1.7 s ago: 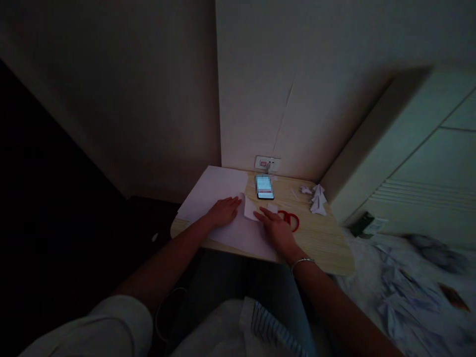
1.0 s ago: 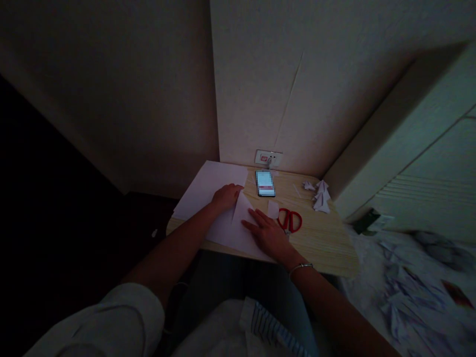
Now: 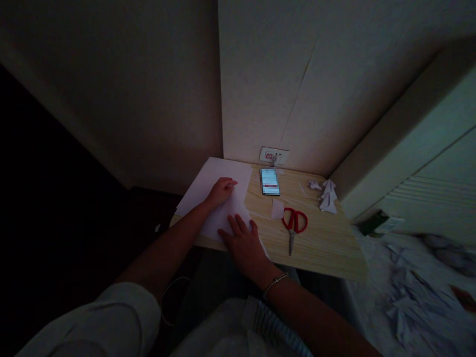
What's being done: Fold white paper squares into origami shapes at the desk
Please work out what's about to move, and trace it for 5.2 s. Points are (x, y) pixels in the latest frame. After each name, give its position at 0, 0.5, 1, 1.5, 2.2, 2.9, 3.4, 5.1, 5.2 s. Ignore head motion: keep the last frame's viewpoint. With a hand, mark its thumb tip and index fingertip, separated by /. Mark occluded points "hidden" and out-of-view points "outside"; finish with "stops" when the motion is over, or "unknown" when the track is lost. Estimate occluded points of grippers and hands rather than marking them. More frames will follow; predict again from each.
white paper sheet: (229, 218) (225, 223) (252, 240) (243, 240) (254, 245) (294, 239) (323, 222) (356, 244) (353, 241)
left hand: (231, 187)/(236, 182) (207, 241)/(208, 244) (220, 251)/(231, 261) (226, 248)/(237, 237) (237, 249)/(234, 229) (270, 241)/(263, 215) (290, 299)/(275, 258) (272, 282)/(256, 264) (273, 278)/(258, 257)
right hand: (229, 242)/(220, 231) (241, 229)/(233, 217) (295, 221)/(286, 213) (282, 272)/(272, 251) (292, 277)/(295, 243) (339, 224)/(335, 211) unknown

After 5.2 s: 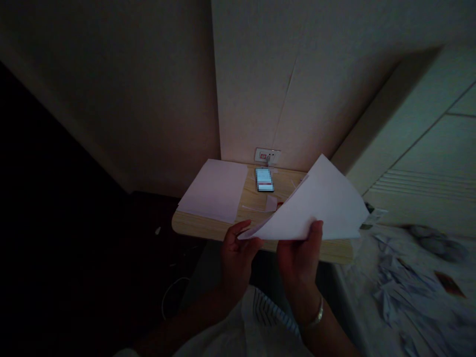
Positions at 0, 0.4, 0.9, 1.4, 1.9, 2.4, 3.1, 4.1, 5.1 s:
white paper sheet: (317, 206) (275, 220) (285, 238) (286, 238) (285, 238) (284, 239) (281, 236) (281, 236) (281, 241)
left hand: (258, 237)/(248, 225) (231, 206)/(223, 210) (240, 201)/(238, 189) (240, 197)/(239, 194) (237, 195)/(238, 192) (249, 203)/(250, 197) (236, 202)/(236, 198) (242, 204)/(237, 196) (246, 208)/(242, 204)
right hand: (316, 219)/(309, 205) (260, 255)/(254, 258) (262, 205)/(265, 215) (264, 207)/(264, 214) (263, 207)/(263, 212) (263, 209)/(262, 213) (289, 216)/(288, 221) (304, 221)/(297, 214) (301, 224)/(301, 229)

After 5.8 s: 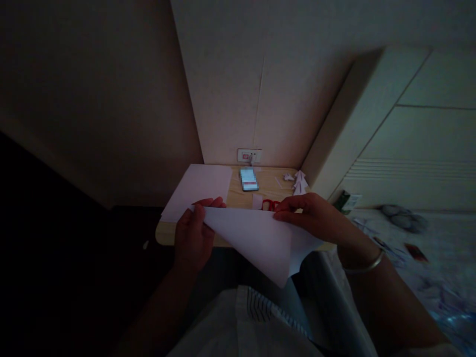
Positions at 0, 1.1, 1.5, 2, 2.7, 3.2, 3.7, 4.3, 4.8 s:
white paper sheet: (257, 236) (269, 236) (281, 251) (260, 194) (273, 193) (278, 193) (278, 201) (269, 207) (266, 208)
left hand: (201, 203)/(209, 202) (242, 228)/(238, 228) (243, 241)/(236, 247) (232, 218)/(228, 230) (246, 225)/(248, 239) (249, 229)/(249, 241) (244, 236)/(244, 247) (242, 214)/(243, 216) (238, 208)/(238, 219)
right hand: (277, 215)/(277, 223) (280, 217)/(278, 222) (277, 218)/(275, 223) (293, 197)/(291, 191) (257, 223)/(255, 219) (260, 226)/(260, 220) (275, 220)/(278, 210) (270, 227)/(271, 215) (266, 229)/(268, 217)

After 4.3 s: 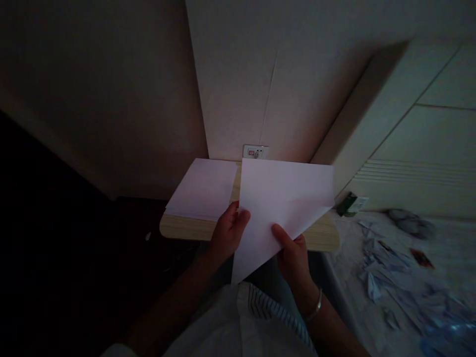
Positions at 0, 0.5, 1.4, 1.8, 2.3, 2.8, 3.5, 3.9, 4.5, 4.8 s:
white paper sheet: (275, 206) (272, 207) (264, 208) (259, 204) (255, 196) (250, 200) (245, 186) (243, 181) (243, 197) (245, 199)
left hand: (248, 212)/(248, 214) (244, 205)/(243, 217) (238, 205)/(236, 214) (236, 198)/(234, 207) (233, 191)/(235, 200) (234, 186)/(235, 193) (227, 173)/(232, 179) (222, 170)/(227, 175) (250, 211)/(247, 210) (247, 214)/(246, 213)
right hand: (275, 226)/(276, 214) (272, 228)/(273, 216) (292, 211)/(289, 207) (311, 193)/(306, 197) (258, 224)/(247, 227) (254, 228)/(247, 231) (256, 229)/(252, 236) (256, 231)/(251, 241) (253, 237)/(249, 247) (255, 238)/(252, 242)

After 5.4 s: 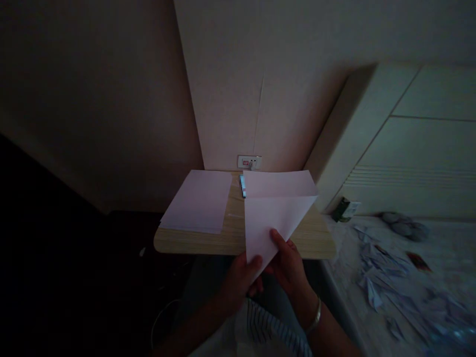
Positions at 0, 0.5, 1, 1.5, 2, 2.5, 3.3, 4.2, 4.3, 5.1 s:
white paper sheet: (271, 210) (280, 216) (284, 204) (284, 212) (275, 216) (273, 216) (265, 222) (249, 217) (249, 220) (241, 215)
left hand: (261, 254)/(265, 256) (251, 262)/(253, 273) (253, 260)/(255, 266) (251, 236)/(253, 223) (247, 215)/(252, 211) (243, 215)/(242, 223) (239, 220)/(237, 225) (231, 210)/(230, 218) (230, 210)/(230, 218) (223, 205)/(225, 209)
right hand: (274, 232)/(269, 236) (308, 221)/(305, 215) (295, 233)/(288, 221) (272, 237)/(276, 222) (265, 243)/(270, 225) (262, 246)/(267, 227) (304, 218)/(299, 218) (264, 235)/(254, 238) (263, 237)/(253, 240) (246, 252)/(237, 261)

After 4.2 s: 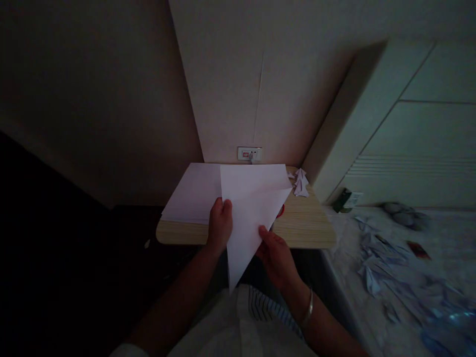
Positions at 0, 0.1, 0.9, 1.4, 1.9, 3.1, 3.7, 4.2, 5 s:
white paper sheet: (249, 208) (249, 211) (241, 206) (234, 201) (230, 203) (231, 217) stops
left hand: (231, 201)/(231, 209) (230, 201)/(230, 209) (223, 197)/(225, 201) (216, 192)/(218, 196) (212, 196)/(214, 198) (216, 210)/(210, 200) stops
right hand: (264, 225)/(255, 229) (263, 227)/(254, 230) (247, 242)/(238, 251) (243, 248)/(238, 255) (238, 261)/(235, 271) (236, 245)/(229, 231) (250, 213)/(251, 203) (237, 227)/(249, 202) (253, 202)/(256, 193)

